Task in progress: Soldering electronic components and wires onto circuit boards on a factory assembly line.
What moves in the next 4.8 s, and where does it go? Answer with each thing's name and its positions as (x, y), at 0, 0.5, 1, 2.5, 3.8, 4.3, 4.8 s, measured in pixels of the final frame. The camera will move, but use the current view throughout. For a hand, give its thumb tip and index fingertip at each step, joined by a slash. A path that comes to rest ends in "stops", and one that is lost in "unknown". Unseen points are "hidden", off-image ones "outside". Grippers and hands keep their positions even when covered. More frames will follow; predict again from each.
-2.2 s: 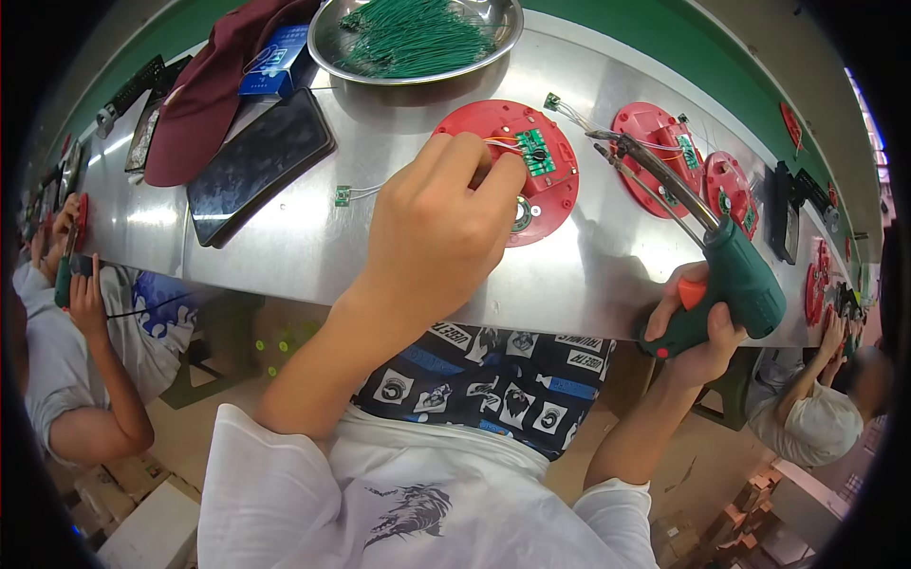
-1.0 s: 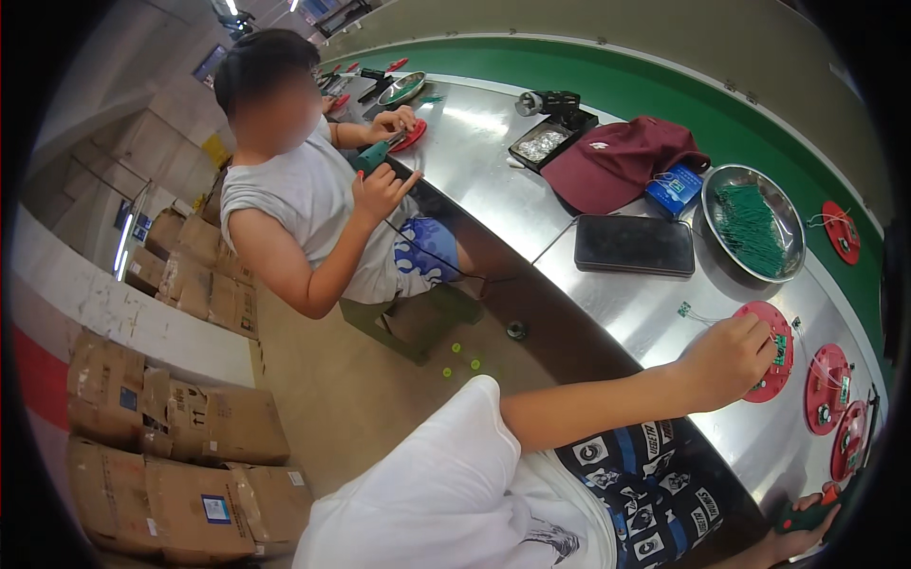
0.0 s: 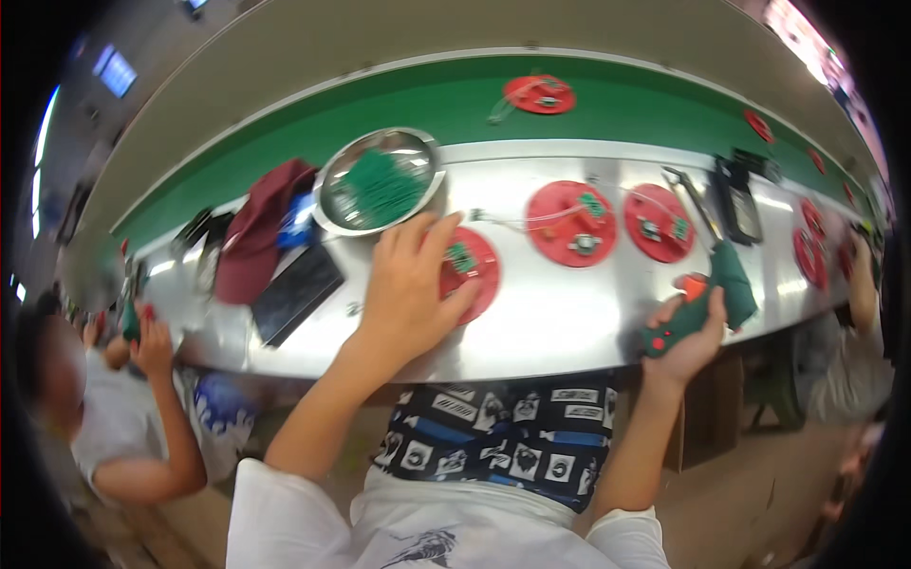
green soldering gun: (723, 284) (743, 314) (748, 317) hidden hidden hidden (747, 309)
red disc with circuit board: (458, 275) (465, 92) (507, 102) stops
red disc with circuit board: (539, 95) (539, 95) (623, 103) (438, 294) stops
left hand: (467, 282)/(458, 229) (525, 91)/(502, 71) (608, 78)/(603, 84) (434, 175)/(437, 174) (470, 173)/(454, 155) (463, 178)/(450, 157) (462, 164)/(460, 160)
right hand: (720, 290)/(693, 279) (738, 319)/(712, 298) (741, 317)/(714, 298) unknown

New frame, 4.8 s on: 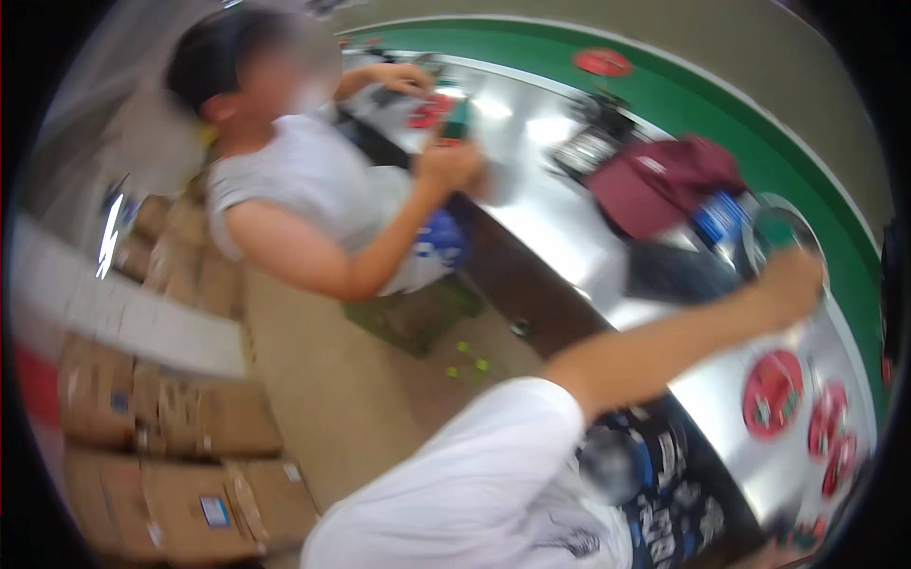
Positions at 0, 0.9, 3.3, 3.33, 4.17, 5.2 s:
green soldering gun: hidden (780, 496) (794, 499) (793, 498) (793, 490) (825, 481)
red disc with circuit board: (773, 393) (774, 382) (794, 387) (792, 387) (782, 383) (767, 378)
left hand: (807, 287)/(805, 281) (760, 374)/(766, 369) (765, 376)/(780, 371) (765, 377)/(778, 372) (756, 380)/(766, 377) (758, 403)/(762, 380)

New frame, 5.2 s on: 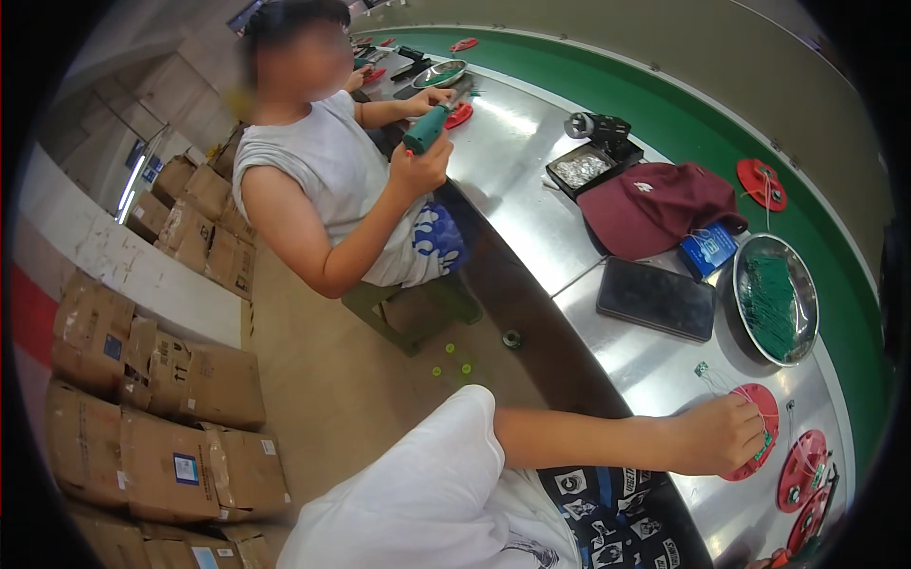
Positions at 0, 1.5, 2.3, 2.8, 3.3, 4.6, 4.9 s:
green soldering gun: (790, 558) hidden hidden hidden hidden (758, 550) (763, 547)
red disc with circuit board: (762, 185) (795, 216) hidden (748, 431) (738, 421) stops
left hand: (738, 458)/(747, 435) (831, 244)/(820, 218) unknown

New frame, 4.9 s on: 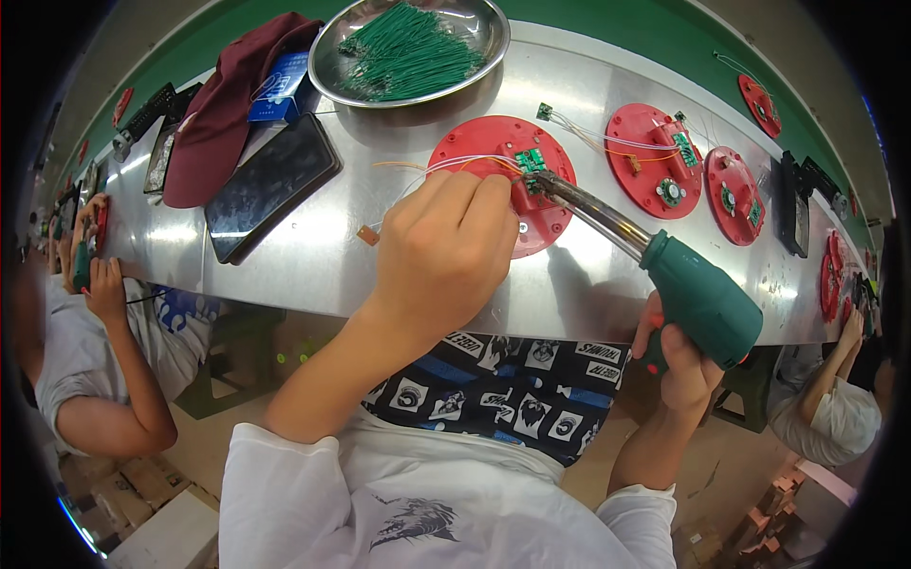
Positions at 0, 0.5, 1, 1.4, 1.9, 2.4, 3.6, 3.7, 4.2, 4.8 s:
green soldering gun: (690, 287) (699, 291) (717, 277) (728, 275) (740, 273) (738, 272) (679, 301) (682, 298) (746, 272) (776, 288)
red disc with circuit board: (503, 185) (502, 185) (502, 186) (503, 185) (500, 186) (493, 194) (488, 195) (484, 195) (485, 200) (565, 213)
left hand: (493, 203)/(497, 195) (491, 202)/(500, 188) (492, 199)/(501, 185) (491, 201)/(497, 190) (492, 202)/(498, 190) (489, 200)/(485, 194) (494, 209)/(495, 195) (490, 208)/(493, 192) (492, 211)/(494, 195) (520, 227)/(535, 155)
right hand: (653, 334)/(667, 280) (667, 337)/(671, 275) (701, 316)/(690, 256) unknown

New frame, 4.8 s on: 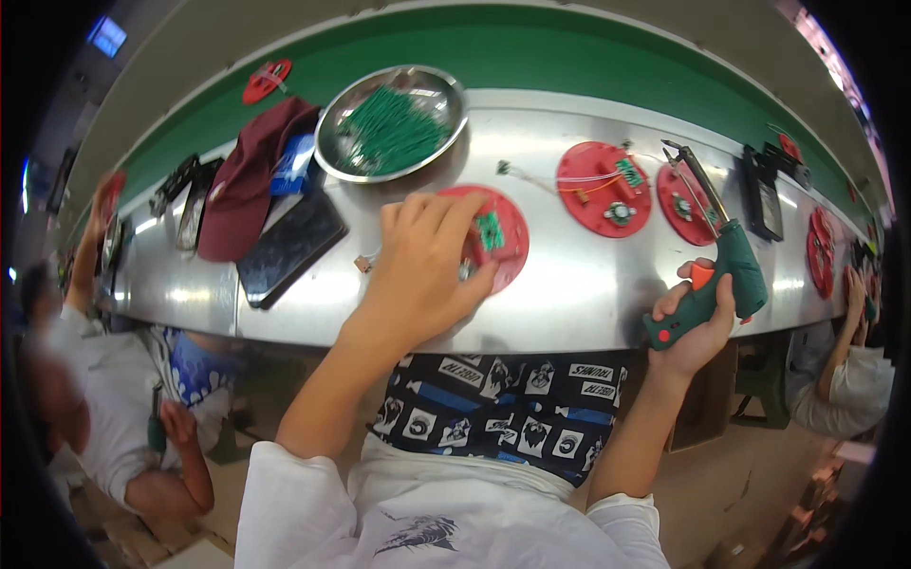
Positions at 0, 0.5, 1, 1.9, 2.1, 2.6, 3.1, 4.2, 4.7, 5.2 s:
green soldering gun: (736, 270) (737, 278) (740, 280) (737, 278) (735, 276) (734, 274) (736, 273) (640, 309) (636, 293) (649, 299)
red disc with circuit board: (474, 239) (468, 4) stops
red disc with circuit board: (604, 189) (595, 186) (468, 240) stops
left hand: (485, 263)/(485, 205) (594, 169)/(579, 156) (447, 181)/(439, 180) (372, 104)/(374, 100) (358, 94)/(365, 86) (401, 114)/(405, 104) (419, 137)/(418, 138) (459, 253)/(455, 245) stops
right hand: (728, 276)/(699, 261) (734, 283)/(702, 267) (732, 281)/(706, 265) (730, 279)/(704, 266) (728, 278)/(701, 264) (728, 280)/(701, 261) (728, 280)/(703, 262) (614, 345)/(614, 296) (615, 338)/(613, 290) (628, 338)/(629, 283)

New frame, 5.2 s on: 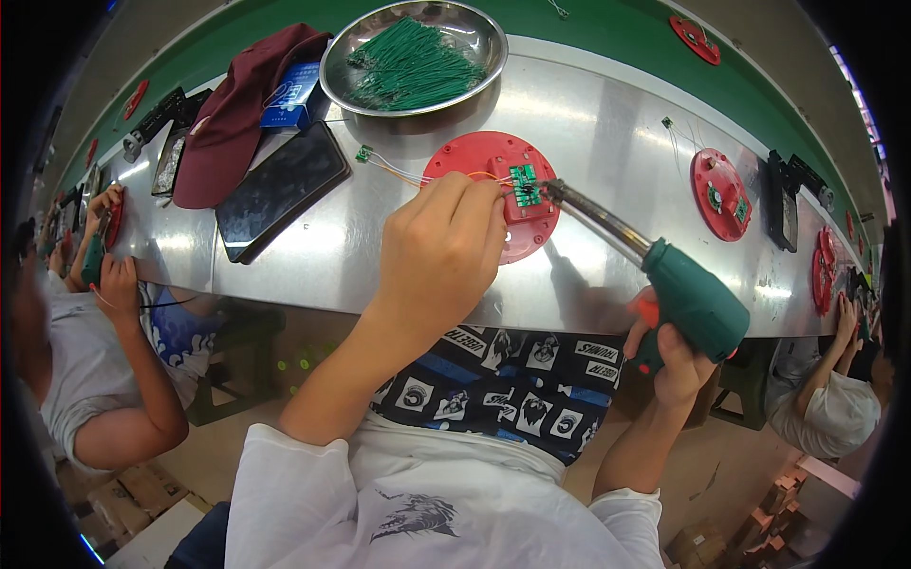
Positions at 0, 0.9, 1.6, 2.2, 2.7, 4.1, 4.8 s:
green soldering gun: (689, 293) (707, 295) (760, 259) (775, 289) (777, 297) (773, 281) (774, 280)
red disc with circuit board: (492, 196) (495, 198) (514, 196) outside outside stops
red disc with circuit board: (569, 3) (569, 3) (569, 3) (569, 3) (616, 36) (499, 191) (499, 191)
left hand: (493, 210)/(493, 199) (493, 217)/(500, 193) (508, 214)/(508, 171) outside (623, 29)/(605, 17) (419, 31)/(418, 30) (416, 18)/(416, 18)
right hand: (663, 331)/(669, 272) (680, 329)/(678, 277) (748, 271)/(723, 251) (771, 294)/(751, 272) (773, 296)/(751, 269) (774, 279)/(751, 259) (771, 279)/(750, 259)

